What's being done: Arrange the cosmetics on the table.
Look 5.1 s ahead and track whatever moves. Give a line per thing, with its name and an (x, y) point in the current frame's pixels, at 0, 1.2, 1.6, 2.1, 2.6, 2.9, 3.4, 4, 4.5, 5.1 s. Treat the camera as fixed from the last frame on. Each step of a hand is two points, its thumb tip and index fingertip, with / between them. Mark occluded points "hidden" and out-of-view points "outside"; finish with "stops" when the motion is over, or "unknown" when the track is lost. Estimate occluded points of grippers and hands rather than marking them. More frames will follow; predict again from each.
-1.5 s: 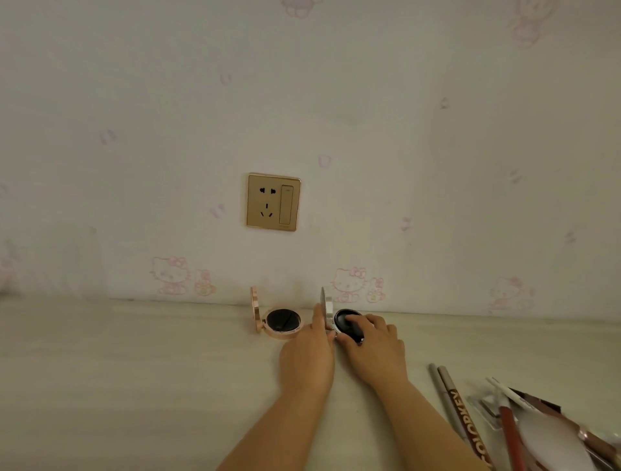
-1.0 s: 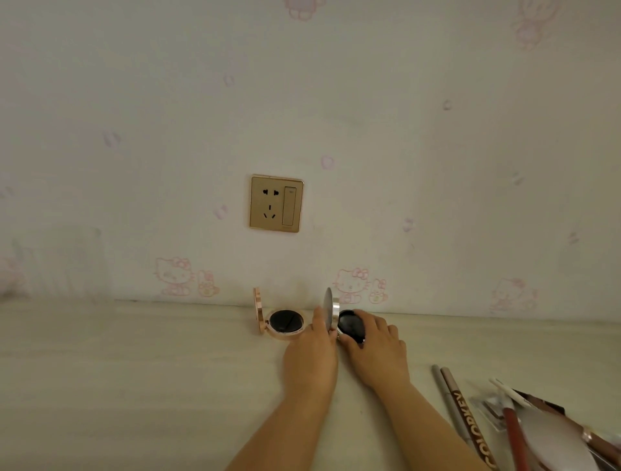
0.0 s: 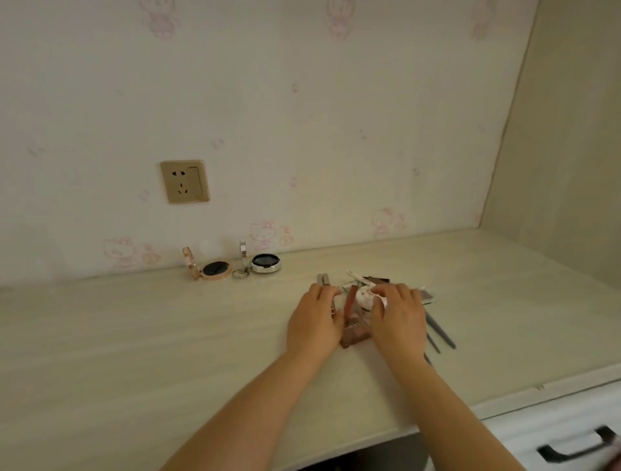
white patterned compact: (369, 297) (297, 290) (215, 318) (218, 320) (212, 329) (206, 329) (210, 322) (217, 304) (249, 285) (285, 265)
left hand: (338, 305)/(337, 288) (310, 295)/(290, 272) (222, 312)/(210, 297) (214, 308)/(213, 311) (176, 308)/(190, 308) (175, 309)/(186, 306) (193, 304)/(189, 300) (225, 293)/(215, 289) (255, 286)/(245, 273) (289, 264)/(283, 246)
right hand: (378, 301)/(374, 294) (311, 287)/(301, 278) (227, 297)/(189, 320) (235, 305)/(206, 329) (233, 307)/(212, 316) (220, 313)/(203, 312) (196, 338)/(219, 303) (213, 321)/(207, 298) (255, 298)/(244, 279) (289, 275)/(290, 271)

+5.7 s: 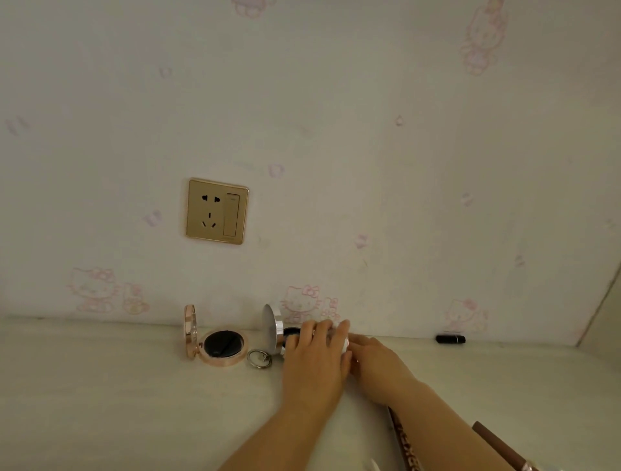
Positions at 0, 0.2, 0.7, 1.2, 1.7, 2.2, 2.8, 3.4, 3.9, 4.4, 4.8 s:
left hand: (347, 370)/(342, 335) (346, 371)/(341, 330) (340, 372)/(340, 330) (344, 408)/(339, 360) outside outside outside outside outside outside outside
right hand: (344, 353)/(331, 341) (345, 350)/(332, 336) (343, 346)/(332, 337) (396, 388)/(383, 365) outside outside outside outside outside outside outside

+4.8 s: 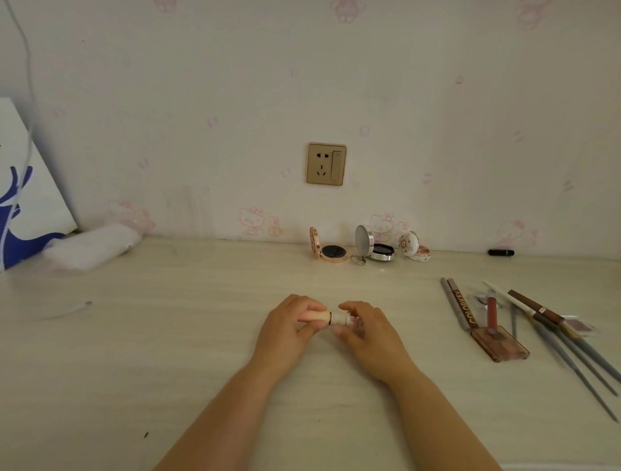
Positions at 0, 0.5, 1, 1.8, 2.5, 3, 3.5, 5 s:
pink lip gloss with white decorative cap: (329, 318) (330, 320) (329, 288) (322, 272) (321, 268) stops
red lip gloss with silver cap: (492, 314) (492, 314) (492, 314) (492, 314) (492, 314) (491, 313) (480, 309) (311, 311)
left hand: (323, 321)/(328, 310) (324, 322)/(327, 312) (320, 288)/(319, 283) (313, 270)/(310, 265) (383, 311)/(385, 300) (489, 328)/(479, 318) (480, 308)/(472, 307) (282, 305)/(285, 314)
right hand: (333, 324)/(336, 306) (336, 320)/(335, 311) (335, 291)/(337, 281) (331, 273)/(332, 264) (411, 309)/(407, 296) (509, 330)/(500, 324) (525, 329)/(516, 319) (338, 310)/(332, 310)

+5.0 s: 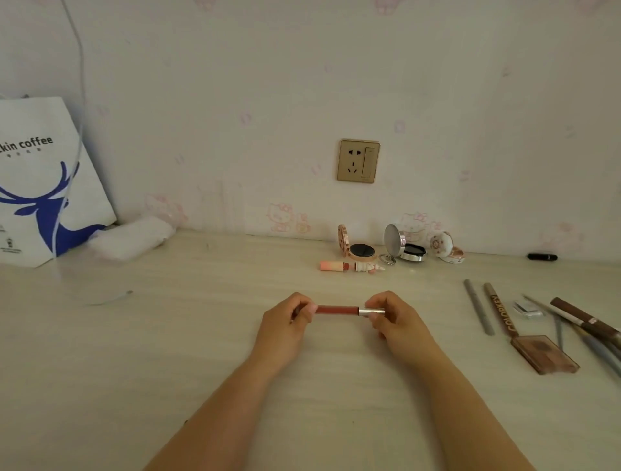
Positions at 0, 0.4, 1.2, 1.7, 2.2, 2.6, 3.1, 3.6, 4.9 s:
red lip gloss with silver cap: (341, 310) (340, 311) (338, 312) (343, 291) (342, 279) stops
COLORKEY lip gloss: (501, 310) (501, 310) (501, 310) (501, 310) (501, 310) (501, 310) (501, 310) (501, 310) (361, 298)
left hand: (314, 303)/(317, 313) (315, 303)/(317, 309) (313, 304)/(317, 307) (320, 289)/(321, 289) (318, 278)/(317, 277) (317, 278)/(316, 276) (389, 291)/(388, 280) (495, 314)/(499, 311) (338, 301)/(339, 292)
right hand: (369, 310)/(364, 310) (364, 310)/(362, 312) (369, 311)/(365, 321) (375, 293)/(372, 289) (373, 280)/(374, 275) (375, 280)/(373, 277) (430, 287)/(428, 286) (531, 322)/(525, 325) (393, 284)/(386, 296)

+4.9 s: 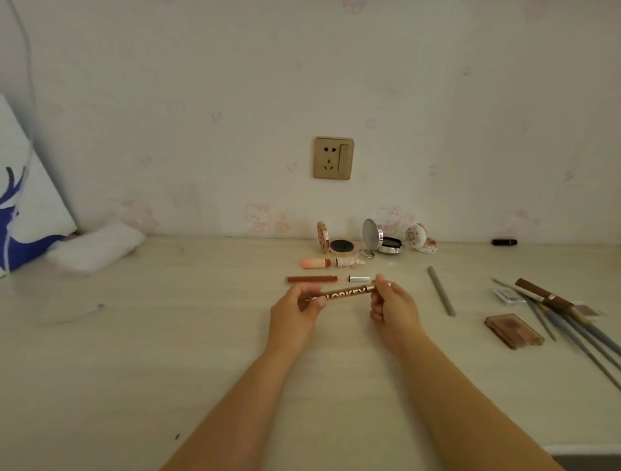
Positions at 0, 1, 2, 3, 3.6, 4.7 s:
COLORKEY lip gloss: (345, 292) (349, 303) (327, 297) (326, 291) stops
left hand: (324, 297)/(324, 289) (314, 288)/(321, 314) (295, 283)/(300, 294) (307, 293)/(305, 287) (299, 290)/(297, 285) (299, 291)/(294, 277)
right hand: (375, 277)/(370, 289) (381, 288)/(371, 300) (356, 301)/(358, 299) (359, 292)/(353, 286) (362, 286)/(361, 280) (361, 286)/(360, 277)

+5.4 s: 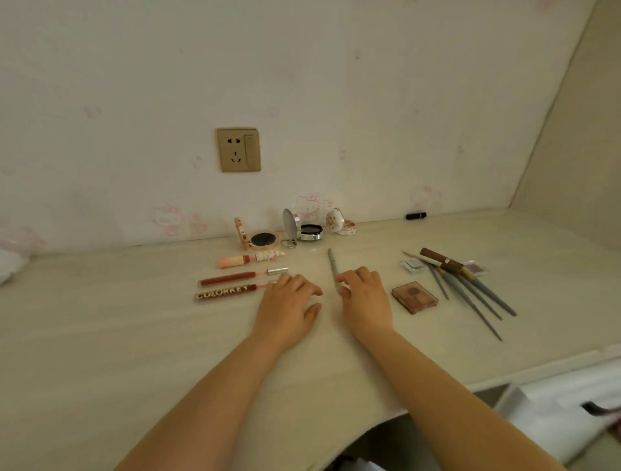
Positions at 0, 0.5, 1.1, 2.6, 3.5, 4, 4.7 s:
brown and gold lipstick: (452, 265) (456, 263) (446, 264) (289, 296) (311, 230) (325, 234) (332, 232)
brown lipstick cap: (432, 255) (434, 255) (433, 254) (305, 275) (347, 216) (350, 229) (349, 231)
left hand: (320, 301)/(321, 287) (432, 281)/(429, 275) (439, 298)/(419, 284) (294, 294)/(295, 303) (317, 235)/(316, 238) (328, 236)/(322, 237) (329, 236)/(325, 234)
right hand: (342, 283)/(336, 274) (469, 265)/(465, 264) (452, 260)/(465, 268) (296, 274)/(283, 288) (340, 215)/(343, 220) (342, 230)/(350, 231) (340, 235)/(349, 236)

